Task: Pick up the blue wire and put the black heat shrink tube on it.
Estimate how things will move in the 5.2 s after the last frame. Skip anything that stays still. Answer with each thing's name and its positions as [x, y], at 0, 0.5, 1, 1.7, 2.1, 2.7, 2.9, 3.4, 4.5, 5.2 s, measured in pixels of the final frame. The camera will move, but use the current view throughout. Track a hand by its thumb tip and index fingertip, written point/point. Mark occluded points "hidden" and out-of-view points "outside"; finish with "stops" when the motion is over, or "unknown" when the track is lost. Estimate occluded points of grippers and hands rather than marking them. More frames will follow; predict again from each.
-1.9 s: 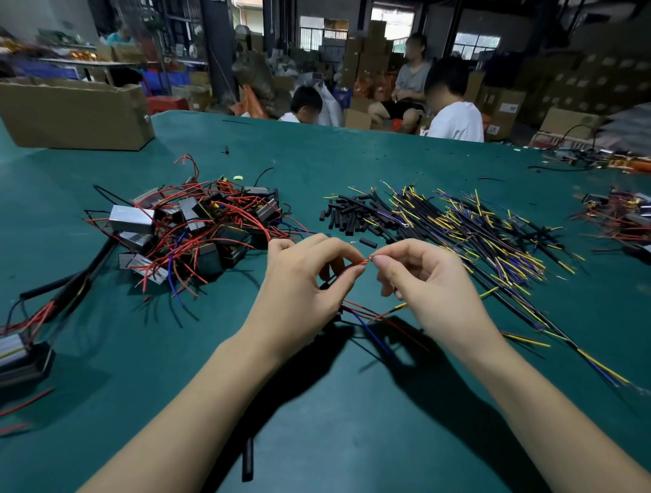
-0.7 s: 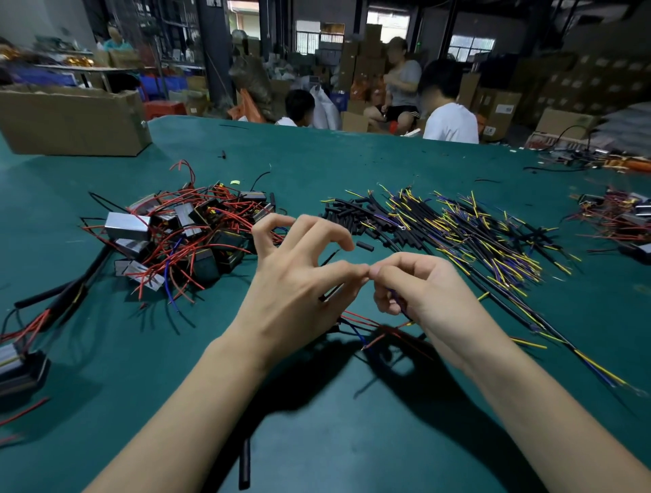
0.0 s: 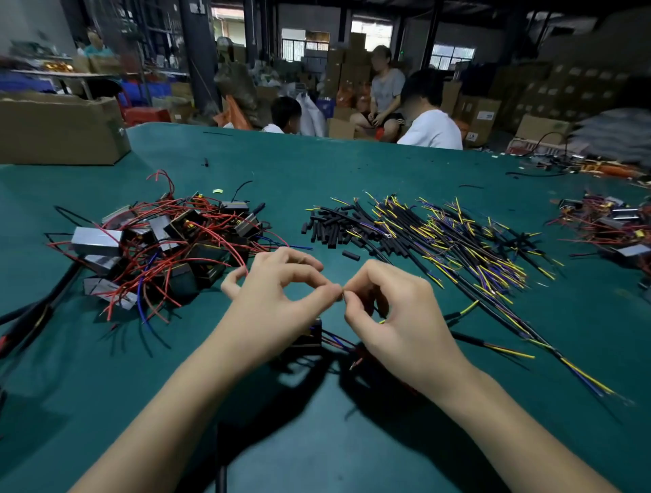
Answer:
small black module with red, blue and black leads: [307, 337] [320, 347] [316, 351] [315, 351] [314, 355] [295, 348] [295, 348] [300, 350] [290, 350] [294, 346]
black sleeved cable with blue, red and yellow wires: [448, 332] [454, 335] [455, 334] [454, 337] [449, 337] [420, 316] [425, 319] [453, 330] [467, 336] [444, 340]
left hand: [355, 289]/[339, 300] [350, 304]/[343, 297] [333, 312]/[329, 314] [341, 290]/[338, 292] [348, 284]/[342, 300] [311, 266]/[325, 277] [320, 264]/[331, 280] [341, 285]/[334, 304] [317, 295]/[309, 305] [317, 273]/[315, 283]
right hand: [346, 293]/[350, 302] [348, 292]/[343, 304] [344, 302]/[349, 314] [350, 284]/[346, 296] [354, 292]/[358, 302] [387, 256]/[377, 263] [363, 285]/[356, 289] [345, 292]/[343, 300] [365, 280]/[370, 302] [335, 274]/[332, 287]

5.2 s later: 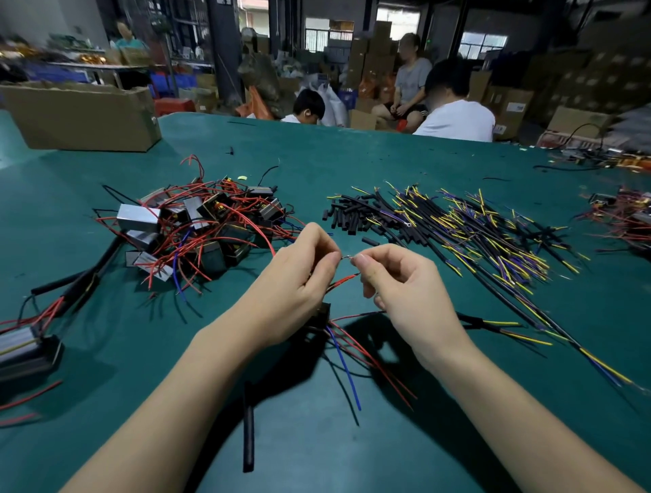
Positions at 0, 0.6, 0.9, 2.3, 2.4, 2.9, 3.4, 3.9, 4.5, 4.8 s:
small black module with red, blue and black leads: [315, 319] [319, 315] [323, 316] [323, 319] [324, 326] [327, 327] [326, 326] [322, 330] [304, 326] [305, 324]
black sleeved cable with blue, red and yellow wires: [461, 319] [461, 319] [463, 320] [459, 313] [466, 316] [478, 316] [478, 317] [479, 315] [466, 314] [448, 304]
left hand: [340, 251]/[337, 261] [337, 243]/[338, 254] [345, 248]/[346, 258] [351, 268]/[347, 275] [357, 284]/[349, 275] [361, 275]/[352, 286] [360, 274]/[352, 275] [359, 274]/[355, 285] [345, 269]/[342, 280] [338, 261]/[331, 271]
right hand: [356, 254]/[353, 266] [356, 255]/[350, 263] [358, 254]/[351, 260] [355, 266]/[353, 274] [359, 267]/[356, 277] [363, 271]/[363, 281] [362, 266]/[359, 277] [368, 272]/[369, 281] [371, 260]/[364, 265] [394, 268]/[388, 278]

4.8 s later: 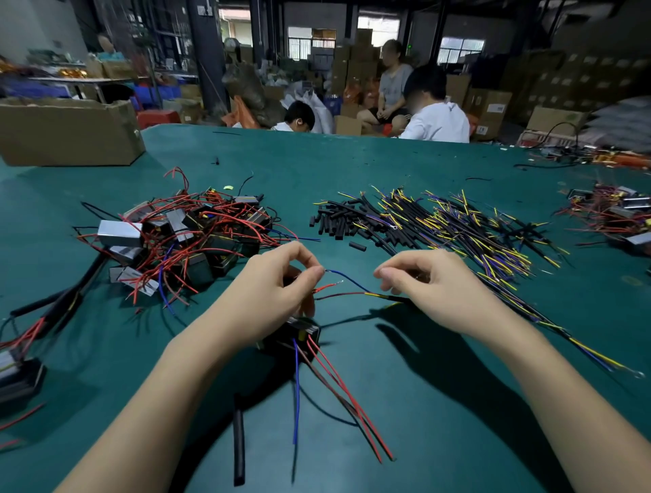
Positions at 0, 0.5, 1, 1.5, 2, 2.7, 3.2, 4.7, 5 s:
small black module with red, blue and black leads: [293, 332] [292, 332] [293, 331] [293, 334] [297, 334] [302, 333] [304, 334] [311, 334] [311, 342]
black sleeved cable with blue, red and yellow wires: [432, 305] [432, 301] [433, 310] [429, 304] [445, 316] [442, 313] [446, 318] [450, 321] [454, 320]
left hand: [324, 268]/[317, 278] [324, 259]/[325, 279] [335, 262]/[322, 282] [327, 254]/[320, 281] [337, 260]/[325, 268] [338, 265]/[342, 264] [342, 268]/[343, 273] [343, 274]/[337, 280] [346, 272]/[340, 280]
right hand: [379, 272]/[374, 282] [362, 280]/[370, 277] [346, 286]/[342, 288] [352, 267]/[339, 265] [338, 273]/[337, 278] [344, 274]/[336, 285] [345, 276]/[344, 295] [346, 271]/[345, 279] [350, 270]/[349, 279]

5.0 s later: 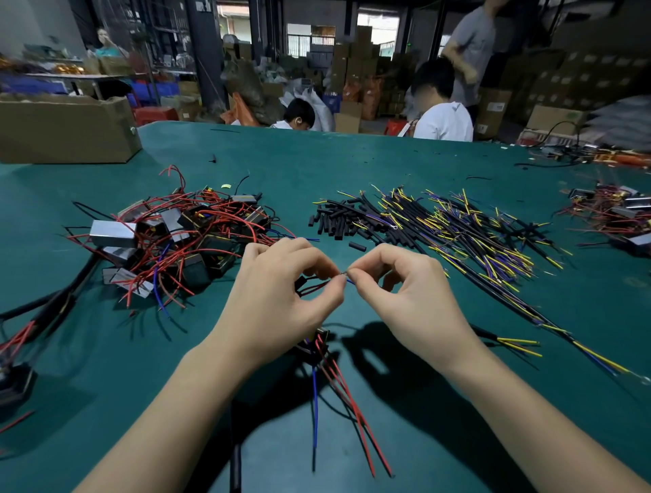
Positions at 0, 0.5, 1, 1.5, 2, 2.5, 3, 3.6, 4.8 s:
left hand: [347, 275]/[340, 283] [343, 277]/[339, 290] [332, 260]/[332, 276] [348, 276]/[344, 257] [354, 271]/[354, 282] [351, 272]/[341, 271] [352, 276]/[343, 289] [348, 268]/[338, 275] [351, 279]/[347, 278]

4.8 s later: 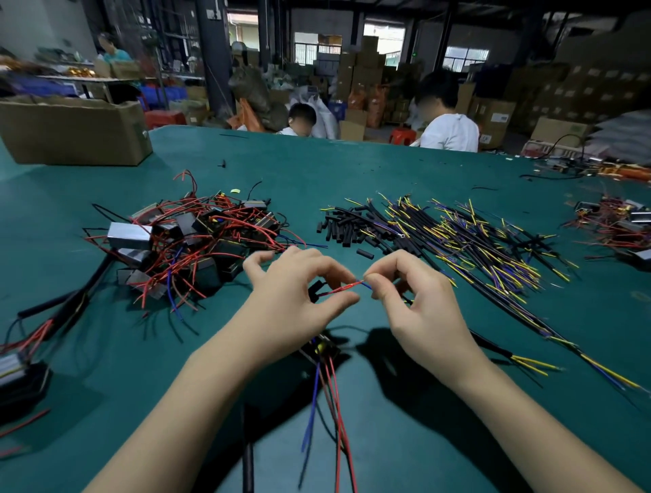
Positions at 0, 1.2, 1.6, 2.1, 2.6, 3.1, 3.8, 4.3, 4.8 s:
small black module with red, blue and black leads: [318, 346] [329, 331] [330, 337] [331, 341] [325, 347] [324, 346] [327, 344] [325, 349] [324, 341]
black sleeved cable with blue, red and yellow wires: [468, 334] [481, 337] [479, 335] [478, 337] [477, 340] [476, 336] [476, 334] stops
short black heat shrink tube: hidden [337, 285] [356, 278] [365, 275] [361, 284] [361, 279] [364, 280] [363, 286] [360, 280]
left hand: [363, 286]/[358, 285] [328, 291]/[341, 286] [356, 283]/[366, 266] [364, 280]/[369, 275] [362, 285]/[364, 285] [363, 283]/[363, 280] [363, 283]/[369, 281] [363, 289]/[369, 288] [358, 281]/[365, 277]
right hand: [367, 273]/[366, 285] [384, 269]/[383, 277] [376, 267]/[373, 278] [373, 271]/[371, 280] [367, 278]/[365, 287] [367, 280]/[363, 270] [372, 281]/[372, 287] [372, 290]/[370, 296] [377, 284]/[376, 288]

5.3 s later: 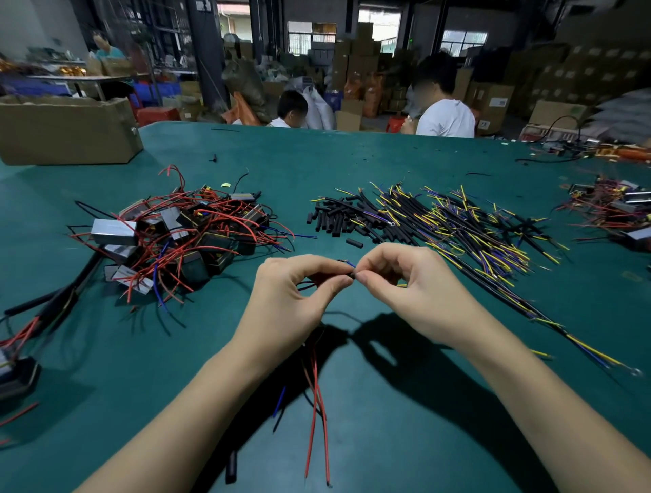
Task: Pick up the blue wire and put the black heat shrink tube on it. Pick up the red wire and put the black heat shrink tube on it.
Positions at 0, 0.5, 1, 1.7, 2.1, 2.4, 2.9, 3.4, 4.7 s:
small black module with red, blue and black leads: [306, 336] [303, 334] [301, 322] [299, 321] [302, 324] [301, 326] [292, 324] [320, 365] [8, 363]
black sleeved cable with blue, red and yellow wires: [458, 315] [458, 313] [447, 308] [449, 306] [448, 307] [449, 311] [446, 304] [449, 261] [71, 225]
short black heat shrink tube: [351, 275] [354, 279] [352, 274] [354, 288] [354, 287] [349, 296] [336, 284] [347, 245] hidden
short black heat shrink tube: hidden hidden [303, 269] [333, 270] [337, 271] [342, 275] [330, 267] [332, 242] hidden
left hand: [348, 277]/[355, 271] [358, 283]/[356, 273] [304, 265]/[311, 270] [329, 271]/[336, 265] [337, 272]/[342, 269] [342, 277]/[350, 273] [333, 265]/[337, 264] [369, 265]/[367, 292] [51, 332]/[31, 309]
right hand: [355, 273]/[355, 281] [359, 275]/[360, 279] [370, 262]/[361, 267] [355, 273]/[359, 281] [355, 270]/[359, 280] [353, 277]/[355, 287] [363, 276]/[363, 276] [369, 241]/[363, 237] [70, 273]/[65, 279]

